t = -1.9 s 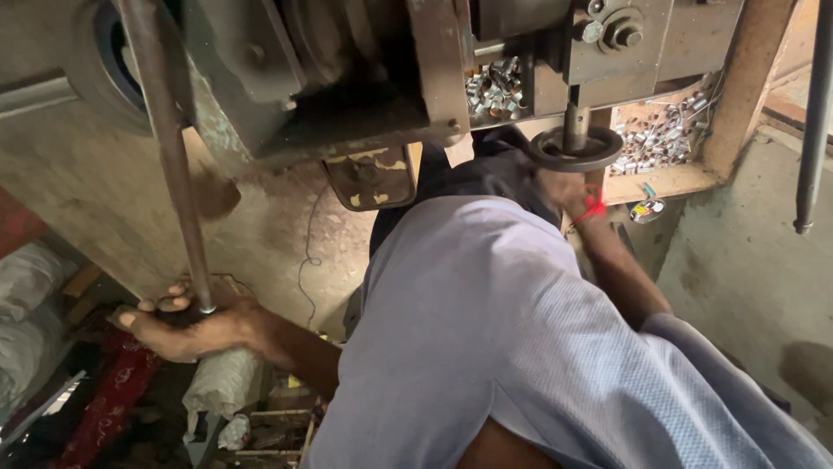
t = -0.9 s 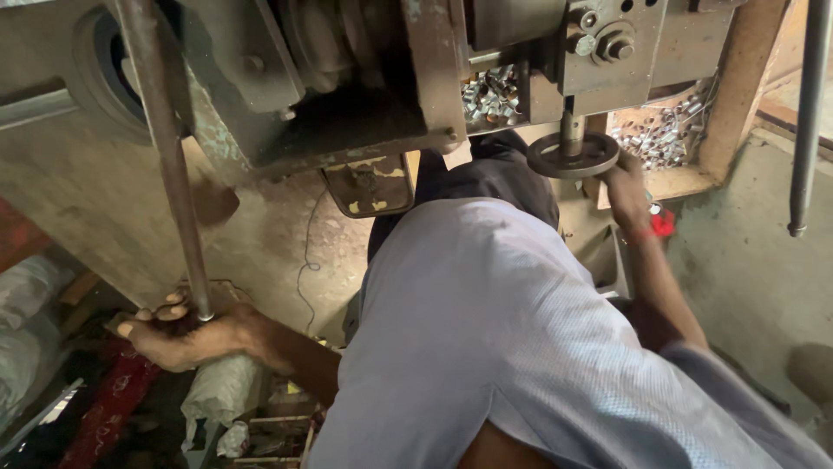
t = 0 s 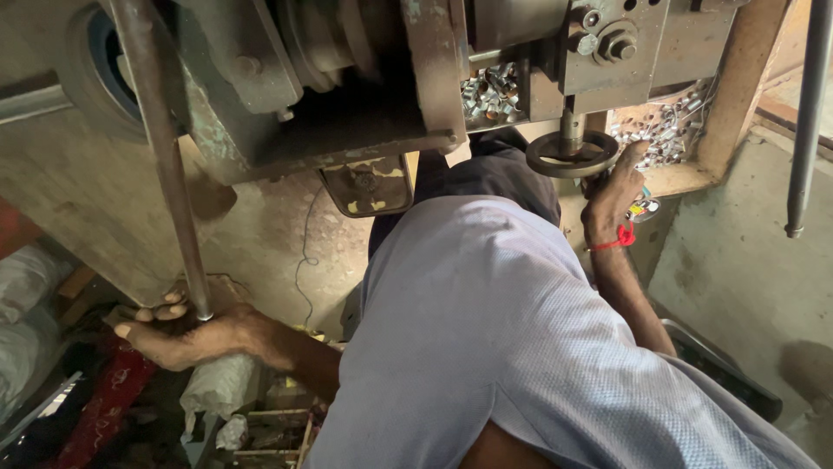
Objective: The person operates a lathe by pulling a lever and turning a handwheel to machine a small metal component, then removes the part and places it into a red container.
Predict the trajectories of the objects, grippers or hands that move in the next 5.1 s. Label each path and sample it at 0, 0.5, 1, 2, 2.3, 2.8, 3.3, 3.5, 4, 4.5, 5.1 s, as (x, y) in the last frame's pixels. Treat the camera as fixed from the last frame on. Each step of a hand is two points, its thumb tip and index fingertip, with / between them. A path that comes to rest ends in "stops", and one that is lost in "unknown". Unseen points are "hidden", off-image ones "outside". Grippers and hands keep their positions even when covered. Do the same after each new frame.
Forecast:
left hand: (126, 336)/(137, 301) (121, 333)/(145, 311) (164, 327)/(123, 328) (120, 336)/(123, 308) (123, 335)/(150, 312) (117, 334)/(146, 317) (145, 335)/(113, 318) (125, 325)/(148, 307) (117, 329)/(145, 311) (124, 335)/(137, 306) (129, 331)/(128, 306)
right hand: (645, 147)/(593, 148) (549, 152)/(542, 155) (574, 166)/(561, 153) (638, 147)/(590, 147) (648, 144)/(599, 165) (549, 155)/(544, 155) (570, 164)/(555, 148) (555, 169)/(548, 167) (547, 180)/(539, 191) (643, 145)/(590, 148) (531, 156)/(536, 148)

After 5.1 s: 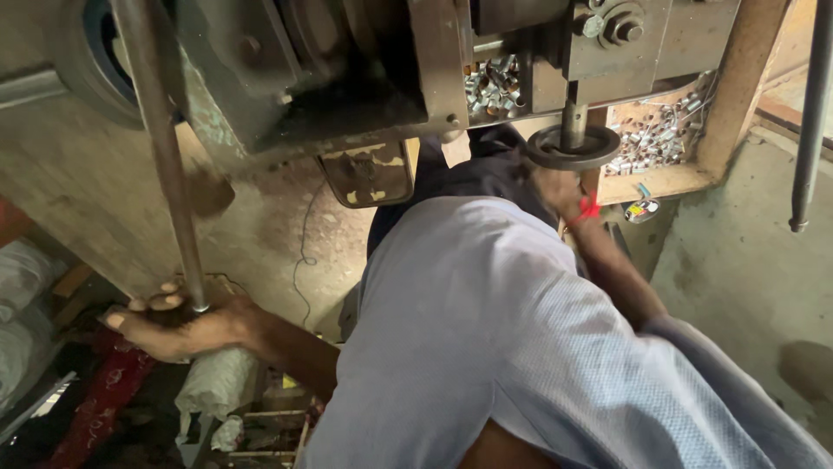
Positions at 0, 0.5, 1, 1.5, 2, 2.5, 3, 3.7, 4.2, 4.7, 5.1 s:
left hand: (126, 326)/(126, 302) (179, 289)/(131, 325) (149, 297)/(111, 321) (153, 297)/(121, 324) (159, 294)/(118, 320) (165, 291)/(123, 320) (166, 290)/(120, 320) (117, 329)/(142, 309) (119, 330)/(134, 307) (131, 316)/(113, 304) (197, 296)/(153, 326)
right hand: (532, 154)/(537, 146) (569, 168)/(553, 152) (587, 150)/(578, 150) (632, 145)/(589, 139) (644, 136)/(601, 151) (601, 171)/(591, 171) (539, 156)/(543, 146) (618, 152)/(582, 155) (650, 141)/(599, 153) (582, 156)/(583, 145) (581, 160)/(570, 148)

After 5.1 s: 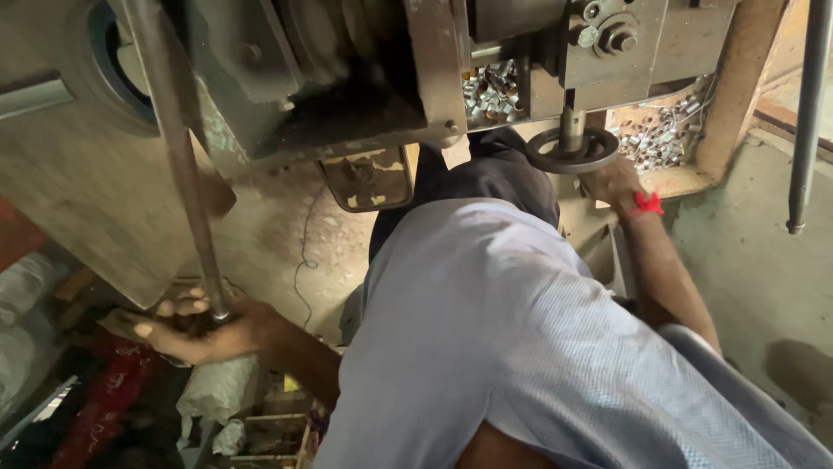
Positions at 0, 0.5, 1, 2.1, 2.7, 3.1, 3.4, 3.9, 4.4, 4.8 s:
left hand: (195, 298)/(152, 328) (150, 305)/(113, 323) (115, 332)/(151, 310) (125, 331)/(114, 316) (166, 289)/(117, 314) (158, 292)/(112, 322) (160, 295)/(121, 324) (168, 297)/(133, 326) (163, 296)/(123, 321) (161, 289)/(111, 322)
right hand: (579, 160)/(568, 148) (582, 160)/(577, 151) (637, 147)/(591, 137) (544, 197)/(525, 193) (599, 170)/(588, 159) (585, 158)/(565, 182) (642, 141)/(590, 145) (588, 157)/(565, 174) (557, 189)/(552, 193) (550, 169)/(542, 170)

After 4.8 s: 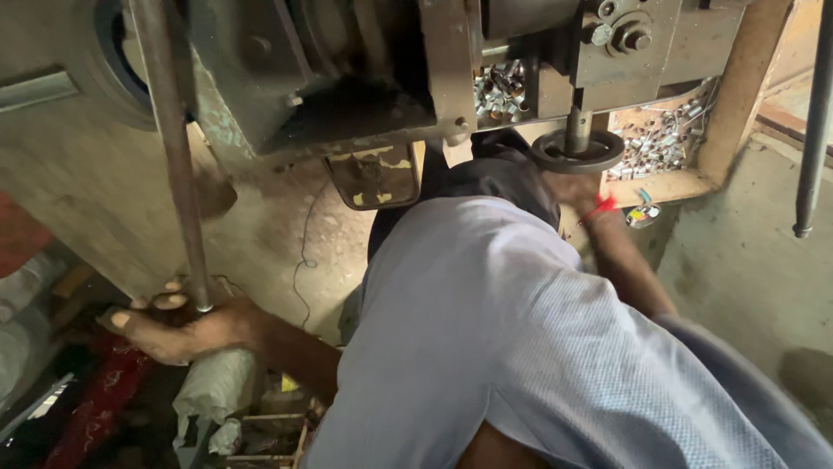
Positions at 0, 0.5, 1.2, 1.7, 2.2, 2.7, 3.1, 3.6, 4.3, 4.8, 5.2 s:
left hand: (161, 282)/(111, 315) (159, 288)/(115, 321) (136, 319)/(150, 306) (151, 282)/(107, 312) (180, 287)/(141, 318) (153, 285)/(102, 314) (158, 293)/(125, 313) (155, 294)/(116, 320) (172, 290)/(134, 321) (163, 287)/(121, 316) (160, 286)/(112, 320)
right hand: (552, 169)/(545, 169) (557, 175)/(547, 190) (644, 139)/(595, 156) (596, 161)/(594, 167) (568, 167)/(561, 157) (539, 163)/(539, 168) (634, 147)/(589, 144) (626, 143)/(595, 173) (539, 172)/(536, 158) (587, 170)/(575, 167) (609, 158)/(576, 159)

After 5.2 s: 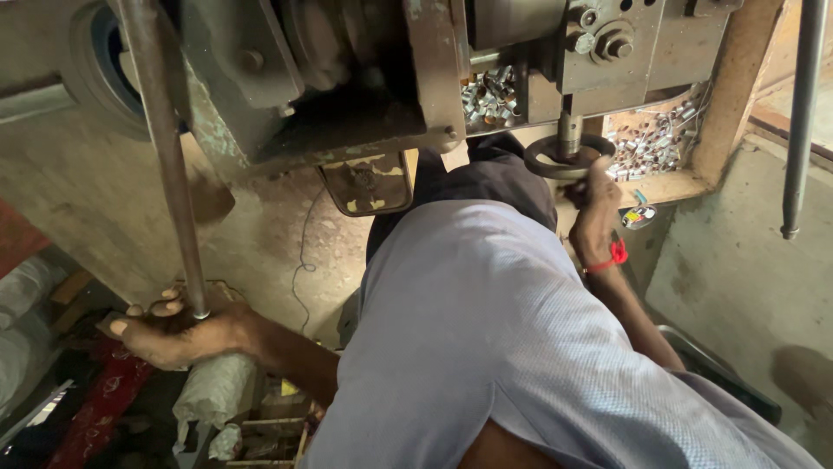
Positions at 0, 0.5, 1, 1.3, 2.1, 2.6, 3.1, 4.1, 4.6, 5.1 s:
long metal lever with knob: (169, 160) (169, 160) (187, 161) (174, 161) (170, 159) (167, 158) (166, 160) (178, 161) (171, 157) (168, 159)
left hand: (163, 291)/(115, 325) (150, 303)/(173, 313) (184, 286)/(141, 325) (164, 296)/(127, 322) (164, 292)/(125, 313) (156, 286)/(159, 313) (157, 294)/(149, 309) (176, 285)/(134, 332) (159, 289)/(147, 309) (170, 290)/(117, 326)
right hand: (606, 160)/(574, 161) (641, 146)/(590, 152) (560, 167)/(547, 175) (592, 174)/(585, 174) (587, 165)/(578, 163) (629, 149)/(586, 143) (638, 144)/(591, 164) (556, 166)/(549, 159) (534, 172)/(532, 175) (637, 146)/(586, 151)

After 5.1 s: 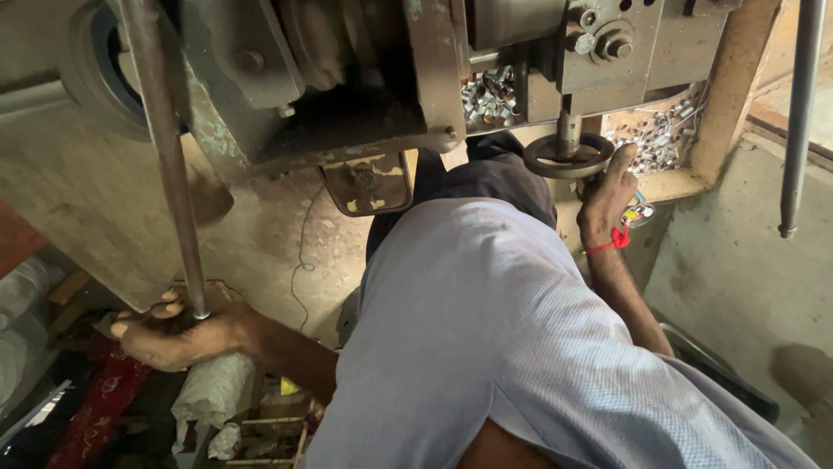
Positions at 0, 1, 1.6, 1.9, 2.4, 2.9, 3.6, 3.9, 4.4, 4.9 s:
left hand: (170, 291)/(116, 327) (171, 296)/(132, 335) (167, 293)/(125, 328) (169, 292)/(123, 328) (166, 291)/(120, 324) (165, 292)/(120, 320) (177, 292)/(133, 329) (168, 298)/(126, 325) stops
right hand: (635, 146)/(585, 152) (551, 169)/(542, 167) (573, 156)/(577, 146) (594, 160)/(573, 181) (641, 146)/(588, 153) (528, 160)/(533, 149) (551, 164)/(545, 164) (581, 154)/(570, 157) (627, 150)/(585, 141) (643, 142)/(594, 158)

